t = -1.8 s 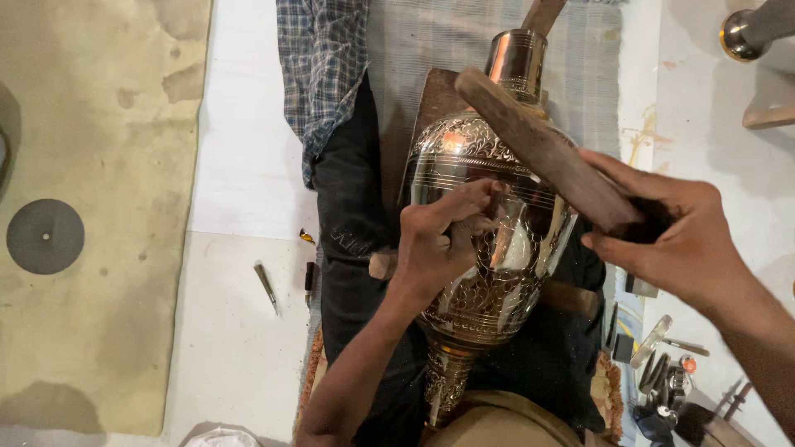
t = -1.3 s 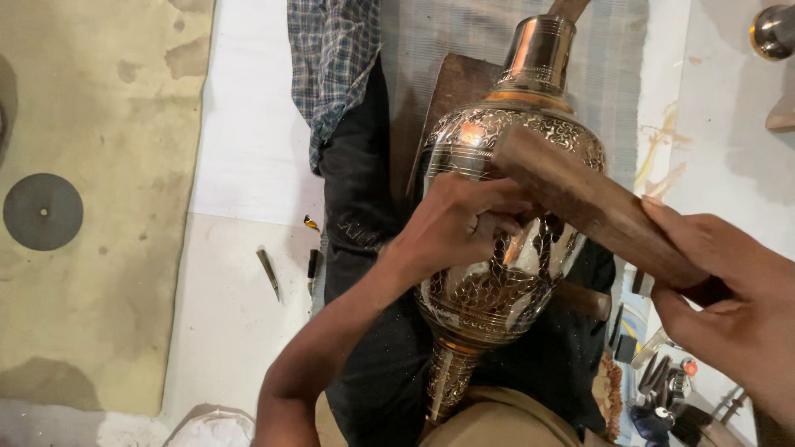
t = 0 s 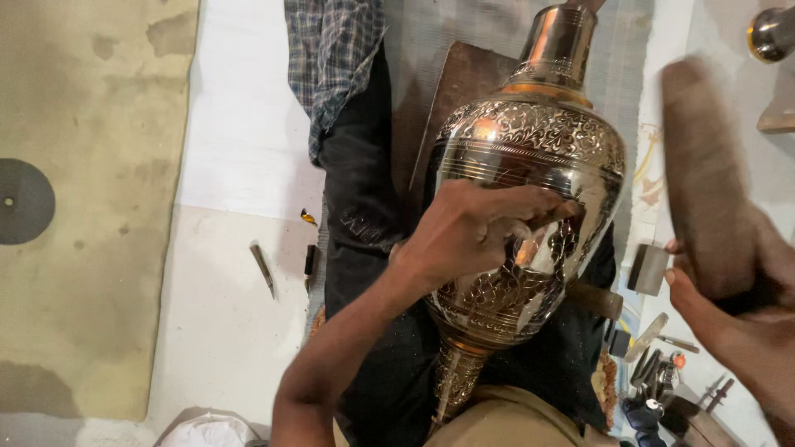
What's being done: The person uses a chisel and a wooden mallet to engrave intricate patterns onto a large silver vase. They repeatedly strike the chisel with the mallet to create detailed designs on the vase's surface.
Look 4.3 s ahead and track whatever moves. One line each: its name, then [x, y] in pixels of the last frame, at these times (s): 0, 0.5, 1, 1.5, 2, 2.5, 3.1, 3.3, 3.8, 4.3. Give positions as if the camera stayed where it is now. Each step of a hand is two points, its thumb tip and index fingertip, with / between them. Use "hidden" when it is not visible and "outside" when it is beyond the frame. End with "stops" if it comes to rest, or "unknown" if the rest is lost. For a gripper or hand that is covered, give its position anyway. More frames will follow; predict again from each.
wooden mallet stick: [708, 186] [539, 153] [563, 153] [667, 153] [620, 264] [613, 226] [544, 170] [549, 171] [577, 164] [603, 235]
small metal chisel: [550, 217] [481, 209] [496, 208] [521, 212] [542, 242] [520, 224] [476, 215] [477, 215] [504, 216] [525, 234]
left hand: [506, 215]/[561, 199] [471, 217]/[480, 194] [483, 216]/[502, 191] [487, 221]/[522, 187] [500, 225]/[558, 225] [487, 223]/[529, 201] [460, 233]/[470, 200] [476, 222]/[485, 208] [480, 241]/[502, 197] [493, 240]/[532, 223]
right hand: [676, 286]/[690, 216] [671, 212]/[587, 142] [661, 219]/[602, 138] [669, 253]/[680, 174] [634, 309]/[676, 274] [675, 296]/[669, 209] [678, 214]/[580, 150] [677, 218]/[576, 143] [657, 219]/[606, 139] [653, 305]/[666, 225]

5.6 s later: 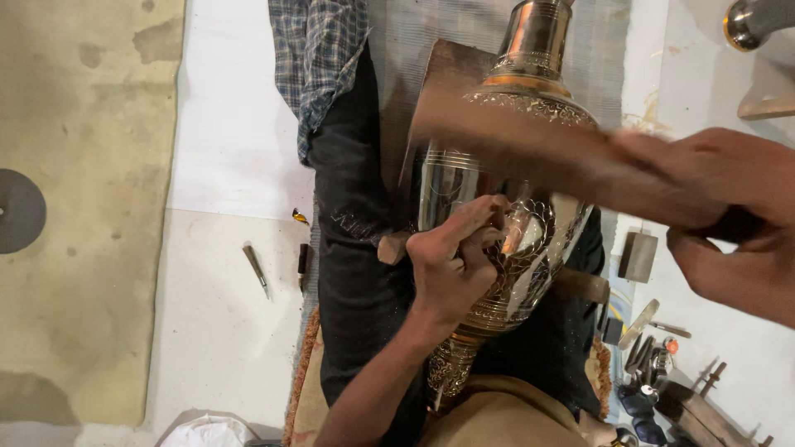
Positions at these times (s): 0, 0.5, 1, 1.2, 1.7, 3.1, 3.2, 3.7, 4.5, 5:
wooden mallet stick: [578, 165] [482, 196] [548, 147] [629, 212] [555, 291] [531, 305] [530, 300] [534, 304] [589, 323] [563, 243]
small metal chisel: [499, 219] [469, 240] [432, 226] [367, 233] hidden hidden hidden hidden [435, 225] [499, 221]
large engraved silver vase: [501, 209] [501, 209] [501, 209] [501, 209] [469, 210] [479, 217] [480, 218] [507, 201] stops
left hand: [476, 222]/[494, 194] [471, 233]/[486, 227] [445, 230]/[435, 216] [384, 238]/[365, 220] [383, 111]/[383, 115] [394, 99]/[429, 113] [391, 108]/[423, 119] [351, 187]/[298, 174] [447, 231]/[455, 219] [483, 229]/[491, 196]
right hand: [665, 238]/[600, 158] [613, 220]/[501, 156] [616, 217]/[603, 123] [588, 252]/[594, 238] [540, 301]/[531, 284] [527, 325]/[511, 316] [530, 327]/[512, 319] [530, 328]/[507, 320] [514, 372]/[523, 332] [578, 316]/[619, 254]

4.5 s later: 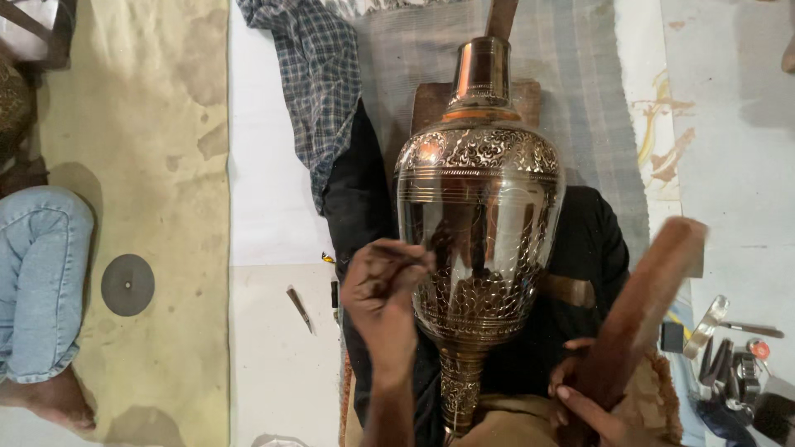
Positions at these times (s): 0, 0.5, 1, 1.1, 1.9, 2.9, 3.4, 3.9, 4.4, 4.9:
wooden mallet stick: [634, 325] [525, 250] [434, 239] [445, 237] [587, 278] [532, 202] [566, 209] [596, 303] [619, 311] [637, 250]
small metal chisel: [400, 257] [449, 243] [469, 245] [473, 245] [502, 247] [472, 239] [444, 219] [522, 227] [536, 254] [522, 241]
left hand: [416, 260]/[412, 249] [443, 252]/[431, 225] [443, 252]/[434, 234] [439, 249]/[442, 244] [479, 259]/[525, 244] [454, 239]/[473, 219] [455, 233]/[448, 204] [476, 225]/[536, 209] [494, 226]/[549, 245] [477, 244]/[530, 228]
right hand: [555, 386]/[564, 344] [559, 318]/[577, 251] [562, 276]/[483, 215] [577, 275]/[487, 226] [620, 344]/[639, 282] [618, 273]/[586, 179] [566, 289]/[588, 214] [578, 370]/[611, 319] [595, 359]/[630, 322] [618, 333]/[649, 267]

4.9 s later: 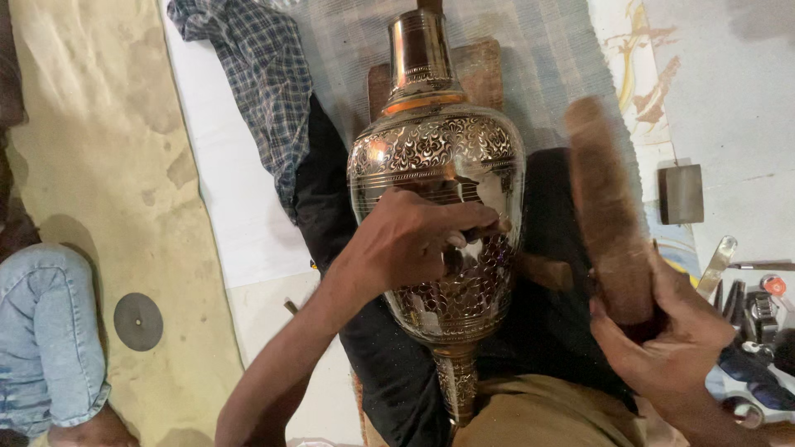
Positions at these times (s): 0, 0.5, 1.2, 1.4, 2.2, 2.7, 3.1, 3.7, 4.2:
wooden mallet stick: [611, 221] [495, 211] [487, 192] [476, 192] [381, 222] [527, 182] [561, 261] [578, 262] [579, 245]
small metal chisel: [484, 231] [445, 239] [408, 252] [407, 254] [412, 261] [452, 245] [478, 258] [487, 245] [478, 250]
left hand: [440, 241]/[489, 217] [420, 241]/[449, 223] [403, 256]/[403, 236] [399, 268]/[393, 239] [401, 262]/[391, 237] [422, 257]/[445, 225] [449, 262]/[507, 251] [443, 251]/[498, 231] [436, 257]/[488, 240]
right hand: [599, 314]/[625, 240] [596, 271]/[572, 190] [557, 260]/[522, 175] [555, 269]/[525, 195] [509, 267]/[418, 196] [579, 270]/[557, 196] [590, 325]/[610, 284] [567, 331]/[602, 278] [587, 323]/[607, 259]

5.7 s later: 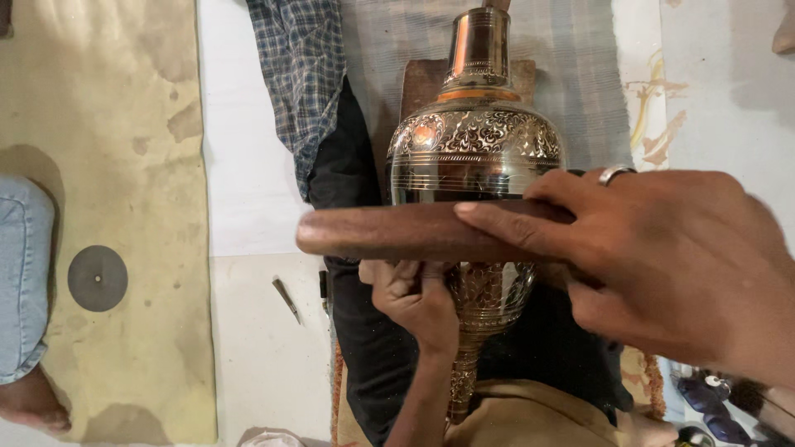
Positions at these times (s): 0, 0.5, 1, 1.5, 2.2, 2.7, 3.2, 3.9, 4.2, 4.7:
wooden mallet stick: [441, 232] [503, 201] [435, 228] [458, 195] [567, 229] [601, 284] [587, 294] [675, 261] [625, 254] [630, 275]
small metal chisel: hidden [459, 237] hidden hidden [505, 246] [536, 264] [536, 258] [526, 248] [498, 233] [517, 252]
left hand: [434, 246]/[424, 238] [457, 238]/[444, 219] [462, 250]/[465, 248] [473, 235]/[481, 221] [476, 255]/[514, 234] [495, 258]/[563, 254] [489, 246]/[559, 248] [483, 248]/[543, 238] [463, 247]/[512, 213] [460, 247]/[531, 241]
right hand: [584, 280]/[497, 215] [588, 276]/[563, 194] [597, 267]/[511, 200] [595, 259]/[532, 189] [621, 293]/[642, 210] [610, 343]/[653, 298] [577, 361]/[616, 309] [614, 336]/[640, 286] [603, 337]/[643, 276] [606, 343]/[640, 297]

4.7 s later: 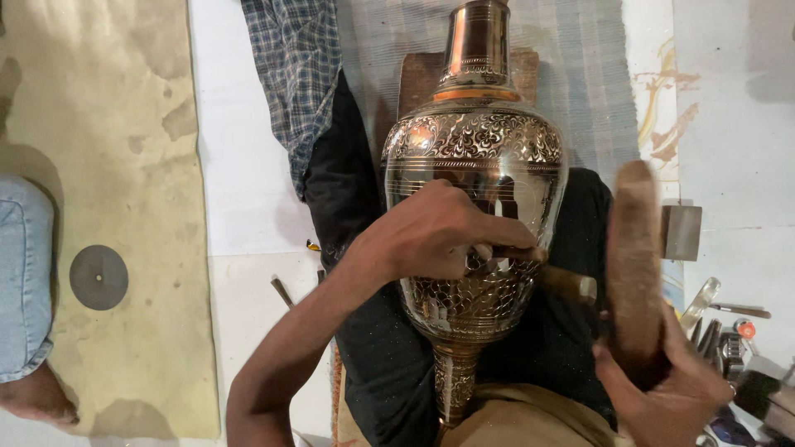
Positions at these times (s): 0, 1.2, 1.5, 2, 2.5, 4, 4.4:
wooden mallet stick: [635, 273] [469, 218] [423, 223] [385, 213] [426, 227] [663, 237] [613, 269]
small metal chisel: [517, 253] hidden hidden hidden hidden [532, 223] [538, 237]
left hand: [459, 248]/[530, 242] [437, 250]/[446, 233] [431, 261]/[422, 232] [428, 247]/[419, 231] [435, 254]/[445, 234] [496, 231]/[548, 212] [500, 231]/[555, 223]
right hand: [610, 342]/[645, 295] [605, 223]/[486, 174] [583, 278]/[483, 209] [566, 239]/[434, 180] [581, 258]/[439, 191] [598, 304]/[647, 256] [595, 318]/[634, 273]

